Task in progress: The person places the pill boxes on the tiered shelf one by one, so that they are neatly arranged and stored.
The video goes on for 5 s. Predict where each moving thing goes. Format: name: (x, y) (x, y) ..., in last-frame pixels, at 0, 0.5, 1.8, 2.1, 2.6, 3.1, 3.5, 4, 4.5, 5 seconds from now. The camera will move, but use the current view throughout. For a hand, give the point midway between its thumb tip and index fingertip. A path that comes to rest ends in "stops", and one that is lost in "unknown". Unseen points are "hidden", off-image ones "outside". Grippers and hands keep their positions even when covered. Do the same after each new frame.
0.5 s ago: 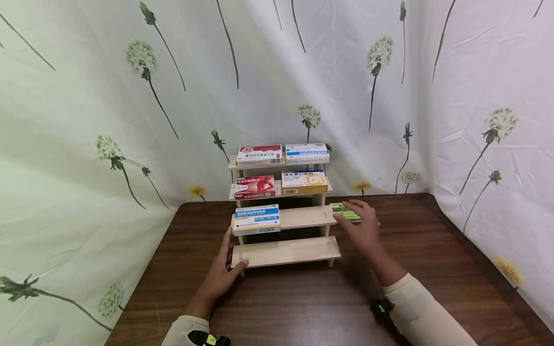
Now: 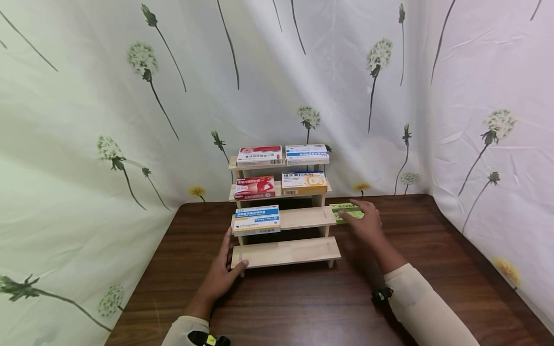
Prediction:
green pill box: (348, 212) (349, 212) (349, 211) (349, 212) (349, 212) (350, 212) (350, 210) (353, 207) (356, 205) (358, 206)
right hand: (335, 206) (339, 207) (344, 213) (344, 214) (344, 213) (345, 212) (345, 211) (349, 208) (354, 206) (356, 208)

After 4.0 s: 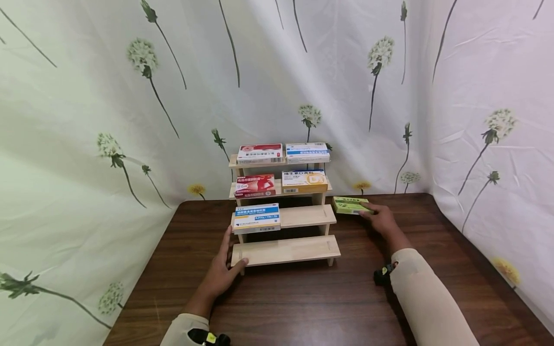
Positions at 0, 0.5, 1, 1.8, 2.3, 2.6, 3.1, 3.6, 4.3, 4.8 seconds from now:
green pill box: (353, 206) (356, 204) (358, 205) (357, 207) (348, 213) (339, 215) (327, 214) (316, 212) (309, 212) (308, 212)
right hand: (349, 207) (353, 205) (356, 207) (356, 209) (347, 214) (339, 217) (327, 217) (315, 215) (308, 215) (307, 215)

